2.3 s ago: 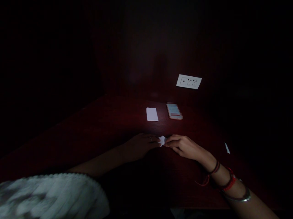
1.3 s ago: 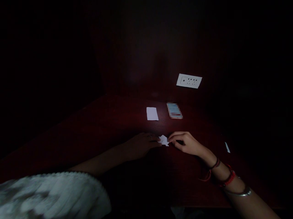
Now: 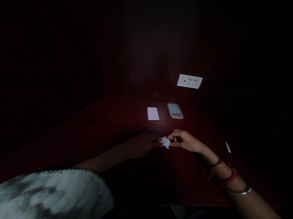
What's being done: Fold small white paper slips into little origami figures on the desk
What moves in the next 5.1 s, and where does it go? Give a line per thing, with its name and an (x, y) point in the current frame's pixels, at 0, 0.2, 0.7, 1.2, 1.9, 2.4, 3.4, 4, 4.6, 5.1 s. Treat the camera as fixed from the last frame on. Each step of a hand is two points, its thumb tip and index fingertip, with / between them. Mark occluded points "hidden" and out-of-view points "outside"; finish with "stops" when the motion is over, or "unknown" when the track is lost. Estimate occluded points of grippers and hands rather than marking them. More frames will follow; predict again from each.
small white origami figure: (165, 142) (164, 143) (163, 141) (163, 140) (163, 139) (162, 139) (161, 138) (162, 138) (167, 142) (168, 144)
left hand: (153, 146)/(164, 145) (153, 145)/(163, 144) (155, 146)/(165, 144) (150, 146)/(163, 144) (151, 146)/(164, 144) (150, 147)/(163, 143) (147, 142)/(161, 143) (147, 143)/(161, 143) (151, 146)/(165, 147) (152, 149)/(167, 147)
right hand: (171, 145)/(167, 140) (172, 147)/(166, 143) (168, 142)/(165, 144) (169, 147)/(165, 145) (167, 141)/(165, 143) (167, 140)/(166, 141) (169, 144)/(162, 143) (174, 144)/(166, 146) (168, 139)/(164, 133) (168, 140)/(166, 140)

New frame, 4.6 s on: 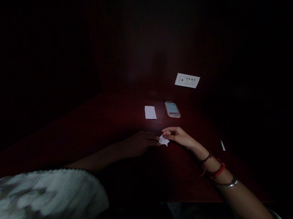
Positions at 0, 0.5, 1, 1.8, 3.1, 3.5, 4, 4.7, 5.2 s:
left hand: (148, 145)/(162, 145) (149, 147)/(164, 145) (148, 147)/(164, 144) (148, 147)/(162, 143) (149, 145)/(162, 141) (159, 147)/(159, 141) (157, 135)/(161, 136) (158, 144)/(160, 136) (153, 138)/(156, 135)
right hand: (165, 137)/(161, 132) (165, 139)/(163, 138) (166, 140)/(163, 142) (168, 141)/(163, 143) (173, 140)/(167, 141) (168, 144)/(161, 140) (167, 137)/(163, 136) (165, 142)/(162, 136) (172, 148)/(166, 144)

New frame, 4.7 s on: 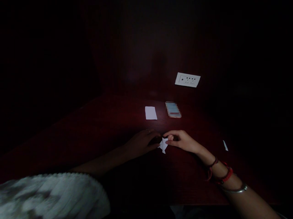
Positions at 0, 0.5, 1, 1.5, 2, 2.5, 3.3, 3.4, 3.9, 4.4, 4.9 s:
small white origami figure: (163, 145) (165, 145) (167, 147) (166, 147) (166, 147) (166, 148) (166, 149) (166, 149) (166, 148) (167, 145) (178, 131)
left hand: (160, 146)/(162, 138) (155, 140)/(158, 136) (159, 151)/(166, 148) (157, 149)/(166, 146) (155, 148)/(167, 147) (154, 149)/(167, 147) (152, 149)/(167, 148) (150, 147)/(167, 147) (143, 134)/(157, 133) (146, 137)/(157, 137) (159, 127)/(166, 126)
right hand: (167, 143)/(163, 137) (174, 150)/(168, 145) (171, 146)/(164, 144) (169, 146)/(166, 145) (169, 145)/(167, 145) (172, 147)/(166, 148) (172, 148)/(166, 148) (171, 148)/(166, 147) (173, 149)/(163, 145) (173, 156)/(167, 142) (180, 136)/(181, 132)

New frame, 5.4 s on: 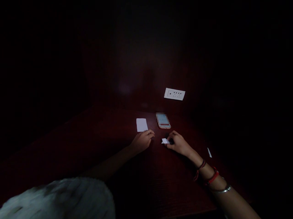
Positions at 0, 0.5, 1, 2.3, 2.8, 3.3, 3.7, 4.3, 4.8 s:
small white origami figure: (165, 141) (165, 142) (183, 125) (180, 127) stops
left hand: (150, 139)/(156, 137) (153, 139)/(158, 139) (173, 133)/(176, 133) (133, 131)/(138, 130) (129, 133)/(134, 130) (130, 133)/(135, 131) (130, 133)/(134, 131) (130, 133)/(135, 132) (131, 131)/(133, 122)
right hand: (166, 145)/(168, 141) (168, 147)/(169, 143) (185, 128)/(187, 128) (154, 132)/(155, 129) (145, 131)/(143, 129) (145, 127)/(144, 129) (146, 128)/(146, 129) (146, 128)/(147, 129) (154, 122)/(154, 122)

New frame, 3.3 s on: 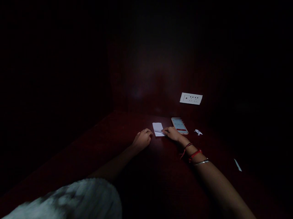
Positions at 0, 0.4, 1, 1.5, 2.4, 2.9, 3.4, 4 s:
white rectangular paper slip: (158, 128) (158, 128) (159, 128) (164, 125) (175, 154) (174, 155) (177, 155) (178, 155)
left hand: (149, 136)/(153, 135) (149, 136)/(153, 135) (150, 137)/(153, 135) (151, 134)/(153, 126) (168, 155)/(170, 153) (170, 155)/(170, 152) (169, 160)/(174, 154) (169, 160)/(174, 155)
right hand: (164, 132)/(162, 133) (164, 132)/(163, 133) (164, 132)/(165, 133) (174, 127)/(173, 127) (178, 152)/(177, 147) (175, 149)/(175, 142) (180, 143)/(179, 139) (180, 147)/(175, 144)

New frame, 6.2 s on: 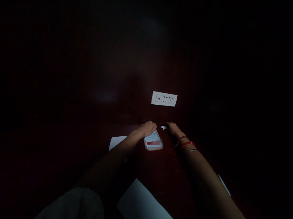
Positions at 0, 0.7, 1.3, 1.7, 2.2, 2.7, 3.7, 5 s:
small white origami figure: (164, 127) (169, 140) stops
white rectangular paper slip: (142, 204) (142, 204) (151, 207) (152, 207) (149, 206) (149, 210) (149, 209) (152, 210)
left hand: (157, 126)/(157, 127) (137, 174)/(144, 166) outside outside outside outside outside outside/(127, 217)
right hand: (167, 128)/(165, 125) (160, 163)/(156, 154) outside/(139, 205) (142, 207)/(141, 201) (142, 217)/(134, 211) outside outside outside

